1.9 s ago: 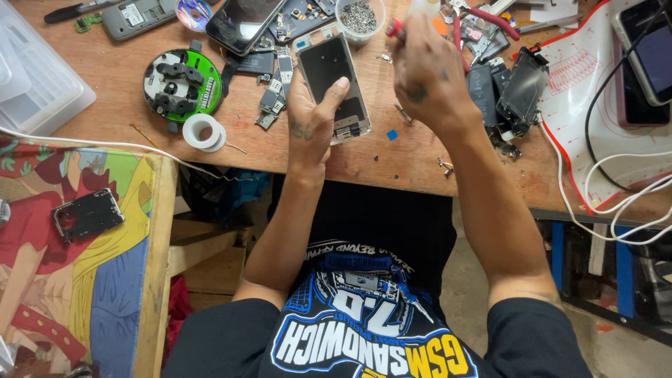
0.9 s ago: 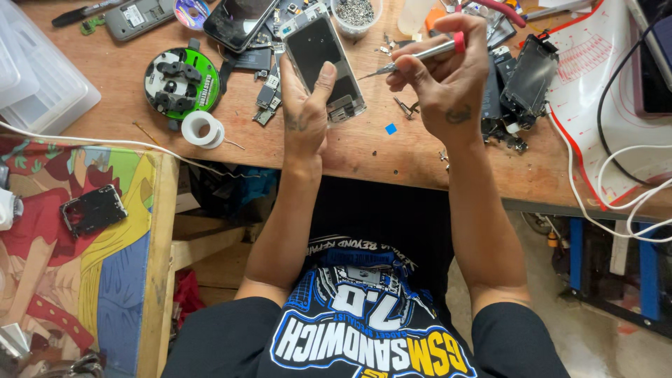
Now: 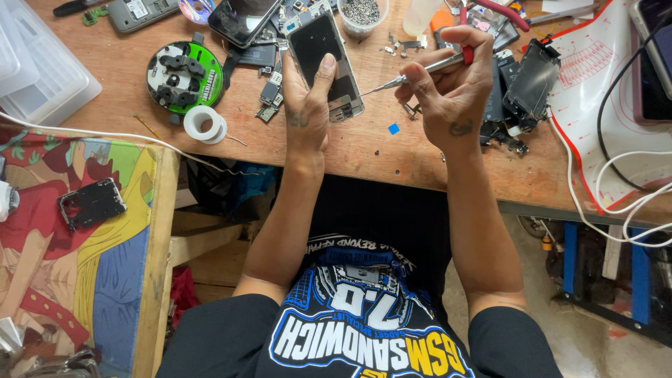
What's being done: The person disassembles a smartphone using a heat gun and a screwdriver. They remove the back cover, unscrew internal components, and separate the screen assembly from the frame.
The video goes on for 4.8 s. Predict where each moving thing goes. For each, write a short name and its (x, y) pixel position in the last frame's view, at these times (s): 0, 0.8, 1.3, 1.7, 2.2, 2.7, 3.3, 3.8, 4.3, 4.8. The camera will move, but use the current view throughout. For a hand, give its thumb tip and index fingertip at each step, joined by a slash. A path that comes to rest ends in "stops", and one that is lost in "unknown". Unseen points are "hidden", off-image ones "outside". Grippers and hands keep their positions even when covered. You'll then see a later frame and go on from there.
white-framed phone screen assembly: (321, 61) (322, 61) (323, 62) (324, 63) (325, 62) (318, 64) (322, 64) (331, 69) (336, 75) (340, 79)
silver screwdriver with red cap: (422, 72) (421, 76) (420, 72) (421, 72) (436, 62) (390, 105) (393, 42) (381, 13) (444, 28) (431, 30)
left hand: (332, 58)/(322, 39) (332, 59)/(323, 40) (332, 59)/(324, 41) (333, 59)/(325, 44) (332, 59)/(323, 43) (325, 60)/(307, 34) (327, 61)/(317, 40) (331, 65)/(333, 51) (341, 61)/(348, 52) (346, 63)/(351, 58)
right hand: (410, 64)/(444, 41) (407, 66)/(440, 48) (406, 72)/(445, 34) (406, 75)/(448, 28) (422, 55)/(479, 8) (375, 106)/(377, 101) (390, 40)/(395, 37) (381, 12)/(381, 15) (445, 16)/(443, 17) (425, 24)/(467, 3)

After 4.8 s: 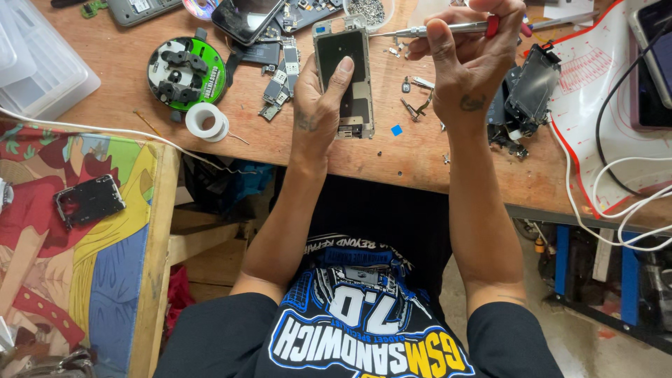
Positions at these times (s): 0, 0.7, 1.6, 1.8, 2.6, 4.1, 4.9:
white-framed phone screen assembly: (343, 78) (344, 78) (346, 79) (345, 80) (345, 80) (320, 69) (324, 72)
silver screwdriver with red cap: (437, 30) (437, 30) (438, 28) (436, 30) (436, 29) (399, 124) (376, 6)
left hand: (349, 61)/(354, 56) (350, 63)/(355, 55) (355, 66)/(357, 54) (356, 65)/(357, 55) (353, 64)/(356, 56) (315, 53)/(319, 42) (319, 56)/(322, 41)
right hand: (431, 24)/(473, 4) (433, 22)/(470, 8) (432, 29)/outside (435, 29)/(467, 4) (427, 29)/(468, 1) (399, 140)/(393, 124) (375, 10)/(378, 7)

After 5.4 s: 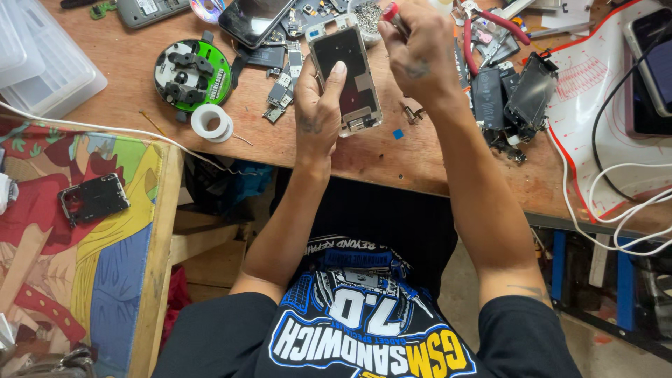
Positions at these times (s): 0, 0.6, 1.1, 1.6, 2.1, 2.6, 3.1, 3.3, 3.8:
white-framed phone screen assembly: (344, 76) (355, 49) (383, 102) (371, 103) (372, 105) (371, 107) (371, 104) (369, 102) (367, 119)
silver screwdriver with red cap: (399, 22) (413, 52) (438, 49) (427, 61) (424, 65) (423, 59) (446, 46) (438, 46) (451, 51)
left hand: (339, 66)/(347, 54) (318, 72)/(336, 43) (320, 70)/(399, 83) (351, 79)/(390, 86) (353, 80)/(386, 80) (355, 80)/(388, 81) (350, 81)/(383, 74) (348, 78)/(380, 76) (359, 95)/(361, 75)
right hand: (386, 22)/(394, 32) (395, 65)/(410, 33) (412, 64)/(412, 51) (395, 75)/(404, 61) (393, 71)/(400, 57) (392, 77)/(405, 66) (428, 45)/(421, 52) (430, 41)/(422, 56) (446, 41)/(443, 46)

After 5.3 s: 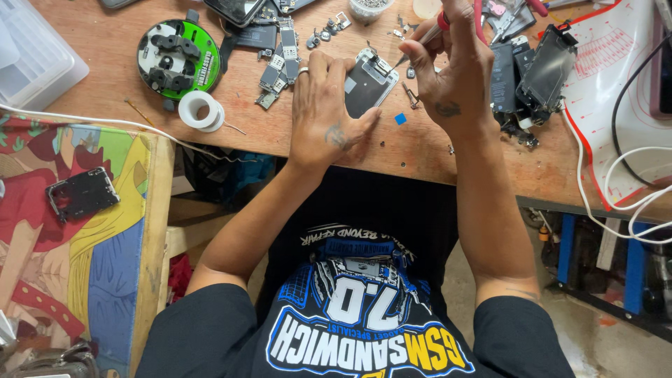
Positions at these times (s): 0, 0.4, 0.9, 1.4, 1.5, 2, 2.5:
white-framed phone screen assembly: (360, 92) (359, 93) (359, 92) (373, 92) (374, 91) stops
silver screwdriver with red cap: (422, 40) (420, 40) (416, 38) (408, 42) (404, 48) (409, 36) (408, 43)
left hand: (377, 113)/(350, 66) (376, 114)/(348, 66) (379, 114)/(350, 62) (371, 74)/(390, 61) (363, 76)/(385, 66) (376, 72)/(386, 58) (378, 73)/(386, 59)
right hand: (405, 44)/outside (390, 48)/outside (390, 50)/outside (400, 44)/(417, 8) (399, 39)/(413, 9) (401, 40)/outside (405, 30)/(420, 4)

